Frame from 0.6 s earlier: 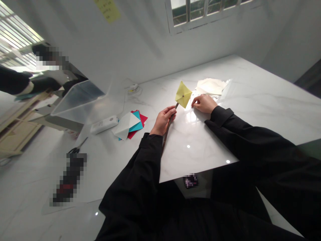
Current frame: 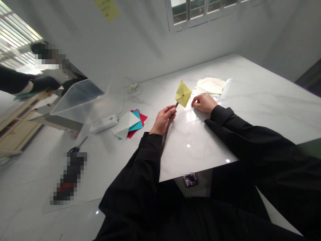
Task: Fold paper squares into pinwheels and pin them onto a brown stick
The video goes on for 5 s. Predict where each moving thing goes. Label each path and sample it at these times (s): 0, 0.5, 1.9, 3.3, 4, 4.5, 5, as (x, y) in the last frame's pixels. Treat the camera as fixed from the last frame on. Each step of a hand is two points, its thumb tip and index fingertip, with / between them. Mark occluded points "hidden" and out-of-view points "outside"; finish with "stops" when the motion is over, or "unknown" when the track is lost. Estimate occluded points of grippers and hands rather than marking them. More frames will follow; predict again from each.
yellow paper pinwheel: (184, 94) (183, 94) (182, 94) (182, 95) (182, 95) (181, 95) (154, 89)
brown stick: (168, 128) (168, 128) (166, 128) (167, 130) (167, 130) (166, 129) (181, 119)
small metal pin: (184, 95) (183, 95) (182, 95) (182, 96) (183, 96) (182, 95) (155, 89)
left hand: (177, 108)/(175, 107) (177, 108)/(175, 107) (176, 108)/(174, 107) (177, 108)/(175, 107) (178, 109)/(176, 108) (176, 108)/(174, 107) (167, 103)/(165, 101)
right hand: (195, 104)/(192, 105) (195, 104)/(192, 106) (198, 98)/(200, 76) (196, 102)/(193, 104) (199, 98)/(195, 88) (195, 102)/(192, 104) (175, 116)/(175, 120)

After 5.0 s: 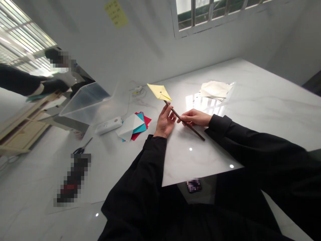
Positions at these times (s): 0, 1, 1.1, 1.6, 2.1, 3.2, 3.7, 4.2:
yellow paper pinwheel: (160, 92) (165, 105) (166, 106) (168, 106) (175, 108) (176, 108) (178, 105) (179, 105)
brown stick: (185, 122) (192, 134) (193, 136) (193, 137) (192, 146) (189, 149) (188, 145) (186, 145)
small metal pin: (160, 92) (165, 105) (167, 106) (168, 107) (175, 109) (176, 109) (178, 105) (179, 105)
left hand: (172, 106)/(169, 103) (163, 105)/(162, 105) (163, 105)/(163, 105) (166, 104)/(167, 104) (172, 105)/(175, 106) (173, 109)/(174, 108) (178, 111)/(175, 110) (170, 103)/(172, 105)
right hand: (179, 118)/(179, 123) (184, 132)/(184, 134) (185, 133)/(186, 135) (180, 119)/(178, 123) (181, 112)/(183, 112) (181, 113)/(184, 112) (183, 110)/(187, 109) (183, 108)/(187, 108)

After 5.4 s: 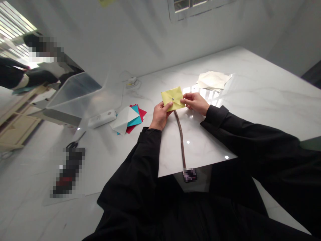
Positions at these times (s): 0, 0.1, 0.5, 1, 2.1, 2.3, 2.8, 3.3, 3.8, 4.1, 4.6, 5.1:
small metal pin: (173, 98) (173, 99) (173, 99) (175, 99) (176, 101) (176, 101) (177, 102) (177, 101) (176, 102) (177, 102) (178, 102) (185, 92)
left hand: (174, 102)/(173, 101) (174, 102)/(173, 101) (175, 101)/(174, 102) (177, 101)/(175, 102) (178, 101)/(177, 101) (179, 101)/(177, 102) (179, 103)/(177, 103) (179, 103)/(177, 103) (179, 103)/(177, 103) (179, 103)/(178, 104) (180, 104)/(178, 105) (176, 101)/(173, 102)
right hand: (179, 101)/(181, 102) (178, 102)/(181, 102) (179, 102)/(181, 103) (174, 103)/(178, 100) (178, 102)/(178, 102) (178, 103)/(177, 101) (178, 103)/(178, 102) (179, 102)/(177, 101) (179, 103)/(177, 103) (178, 103)/(176, 102) (179, 104)/(178, 105) (187, 93)/(185, 93)

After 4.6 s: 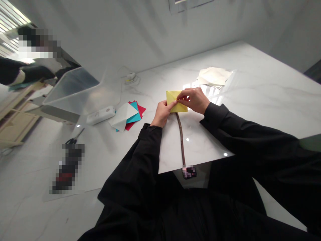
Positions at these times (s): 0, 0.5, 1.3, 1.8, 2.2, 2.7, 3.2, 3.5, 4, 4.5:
yellow paper pinwheel: (175, 100) (173, 98) (171, 98) (171, 97) (169, 96) (170, 92) (175, 91) (176, 94) (175, 94) (172, 94)
small metal pin: (177, 99) (184, 89) (200, 92) hidden hidden hidden hidden hidden hidden hidden
left hand: (179, 100)/(177, 102) (175, 98)/(172, 99) (173, 97)/(170, 100) (172, 96)/(170, 98) (171, 95)/(167, 95) (167, 95)/(167, 98) (170, 99)/(163, 95) (169, 98)/(165, 95) (164, 98)/(165, 98) (164, 98)/(165, 98)
right hand: (179, 100)/(177, 102) (187, 89)/(185, 90) (202, 92)/(200, 92) (193, 89)/(192, 90) (171, 103)/(174, 91) (179, 91)/(180, 93) (181, 90)/(184, 92) (182, 93)/(189, 87) (187, 94)/(186, 86) (186, 100)/(178, 95)

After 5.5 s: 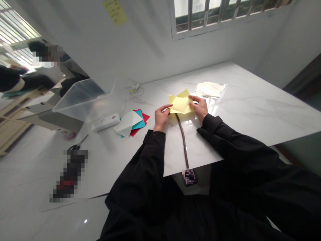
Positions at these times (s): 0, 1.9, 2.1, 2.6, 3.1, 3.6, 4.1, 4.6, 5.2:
yellow paper pinwheel: (180, 103) (173, 108) (173, 107) (142, 105) (132, 120) (130, 121) (129, 120) (129, 118) (123, 123)
left hand: (170, 109)/(171, 105) (162, 101)/(166, 102) (163, 103)/(170, 103) (129, 100)/(135, 98) (140, 127)/(139, 120) (139, 125)/(134, 120) (137, 121)/(130, 119) (138, 122)/(129, 116) (147, 126)/(150, 124)
right hand: (189, 102)/(188, 96) (183, 105)/(182, 98) (182, 106)/(182, 99) (181, 103)/(180, 100) (179, 106)/(177, 103) (180, 106)/(178, 106) (181, 107)/(178, 107) (182, 107)/(180, 106) (190, 106)/(188, 107)

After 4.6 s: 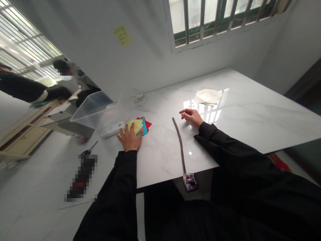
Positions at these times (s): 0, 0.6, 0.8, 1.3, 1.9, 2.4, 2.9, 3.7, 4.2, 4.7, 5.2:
yellow paper pinwheel: (133, 125) (128, 130) stops
creased white paper square: (208, 96) (208, 96) (208, 96) (207, 96) (205, 91) (166, 112) (162, 120) (173, 121) (173, 123) (167, 128) (168, 128)
left hand: (141, 129)/(133, 123) (149, 133)/(152, 130) (146, 133)/(150, 131) (145, 133)/(149, 131) (148, 134)/(152, 132) (161, 121)/(156, 116) (158, 123)/(157, 118) (152, 118)/(162, 116) (168, 126)/(168, 119) stops
right hand: (181, 114)/(179, 114) (189, 113)/(187, 114) (201, 107)/(199, 105) (205, 104)/(206, 103) (210, 99)/(209, 100) (180, 111)/(180, 114) (189, 107)/(184, 114) (178, 119)/(179, 121) (176, 120)/(180, 123) (182, 116)/(182, 117) (196, 107)/(195, 108)

